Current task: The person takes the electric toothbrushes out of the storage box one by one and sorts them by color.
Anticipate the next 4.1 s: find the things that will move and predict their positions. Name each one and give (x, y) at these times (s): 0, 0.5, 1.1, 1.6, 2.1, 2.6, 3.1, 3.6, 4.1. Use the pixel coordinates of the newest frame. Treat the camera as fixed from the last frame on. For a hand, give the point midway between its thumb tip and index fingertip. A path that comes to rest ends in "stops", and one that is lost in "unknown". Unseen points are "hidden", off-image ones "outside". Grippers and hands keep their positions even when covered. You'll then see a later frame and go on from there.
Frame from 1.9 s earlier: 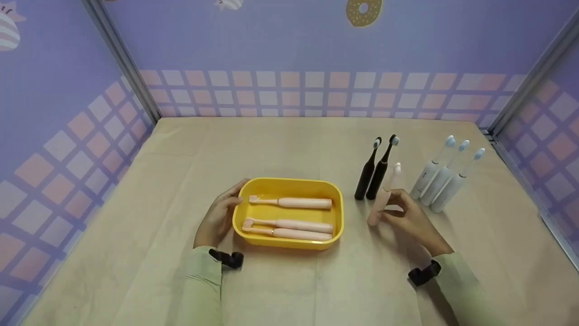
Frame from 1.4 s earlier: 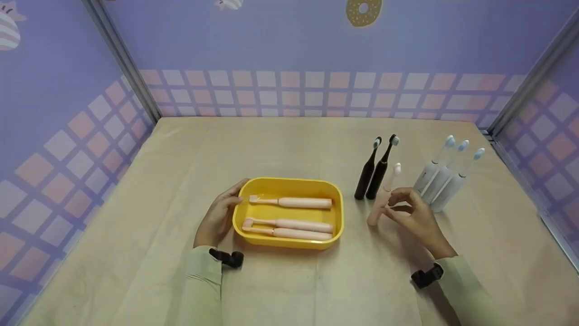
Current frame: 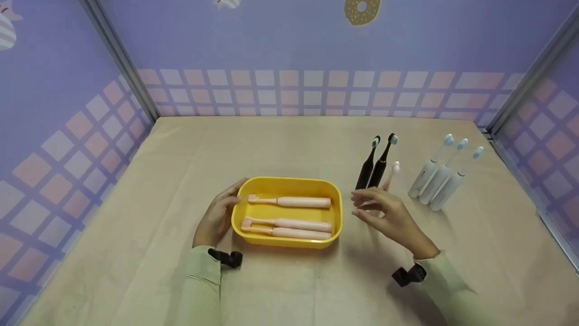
right hand: (350, 201) (325, 201) (306, 204) (300, 207) (296, 210) (294, 212) (293, 217) stops

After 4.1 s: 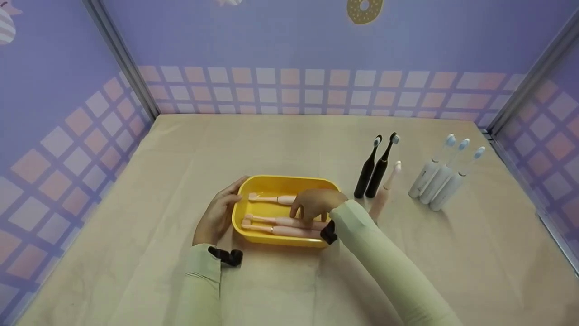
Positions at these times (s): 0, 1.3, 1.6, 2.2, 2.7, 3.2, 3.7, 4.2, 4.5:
pink electric toothbrush: (289, 221) (290, 222) (289, 221) (288, 219) (288, 211) (293, 203) (306, 198) (324, 197) (339, 198)
right hand: (294, 218) (298, 219) (297, 219) (296, 215) (297, 210) (301, 204) (313, 202) (330, 200) (343, 202)

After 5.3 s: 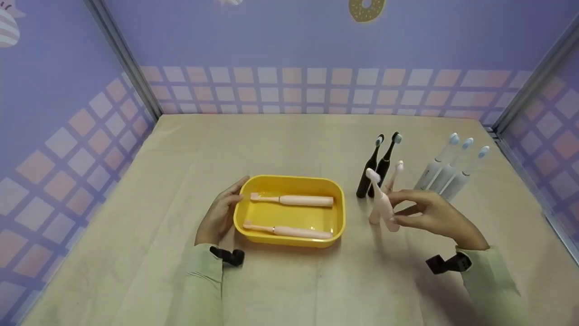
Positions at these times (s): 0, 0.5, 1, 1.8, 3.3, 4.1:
pink electric toothbrush: (384, 203) (400, 198) (405, 193) (402, 199) stops
right hand: (384, 206) (399, 204) (400, 198) (391, 202) (405, 201) (394, 215)

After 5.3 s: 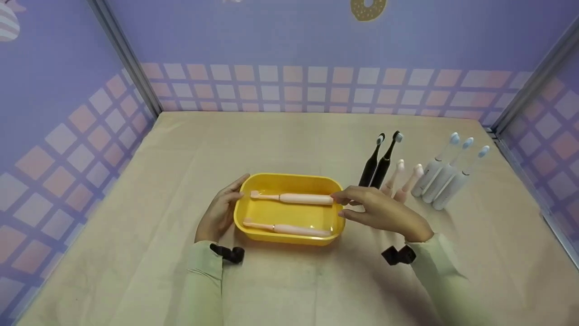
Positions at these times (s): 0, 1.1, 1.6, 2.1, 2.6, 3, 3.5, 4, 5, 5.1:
right hand: (333, 203) (309, 185) (301, 185) (298, 189) (298, 192) (301, 195) (302, 197) (304, 199) (306, 204) (305, 204)

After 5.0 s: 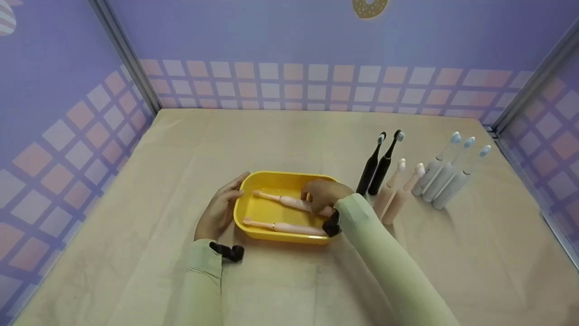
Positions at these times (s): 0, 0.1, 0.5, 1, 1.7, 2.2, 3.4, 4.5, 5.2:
pink electric toothbrush: (293, 203) (293, 203) (291, 202) (290, 200) (288, 197) (287, 195) (303, 187) (345, 194) (385, 203)
right hand: (306, 202) (305, 202) (303, 201) (302, 200) (302, 199) (302, 198) (316, 194) (346, 200) (379, 208)

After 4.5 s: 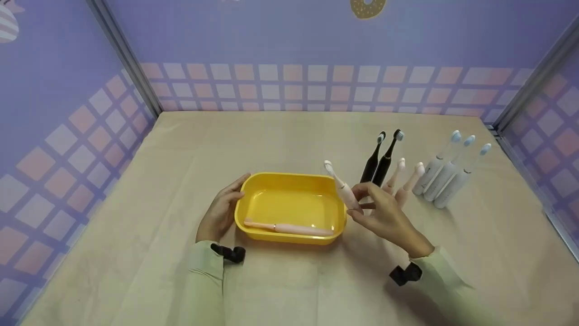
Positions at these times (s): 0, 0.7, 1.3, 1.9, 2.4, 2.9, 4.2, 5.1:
pink electric toothbrush: (346, 194) (386, 203) (414, 202) (420, 197) stops
right hand: (346, 201) (379, 207) (402, 207) (410, 204) (408, 206) (405, 206) (424, 202) (411, 204)

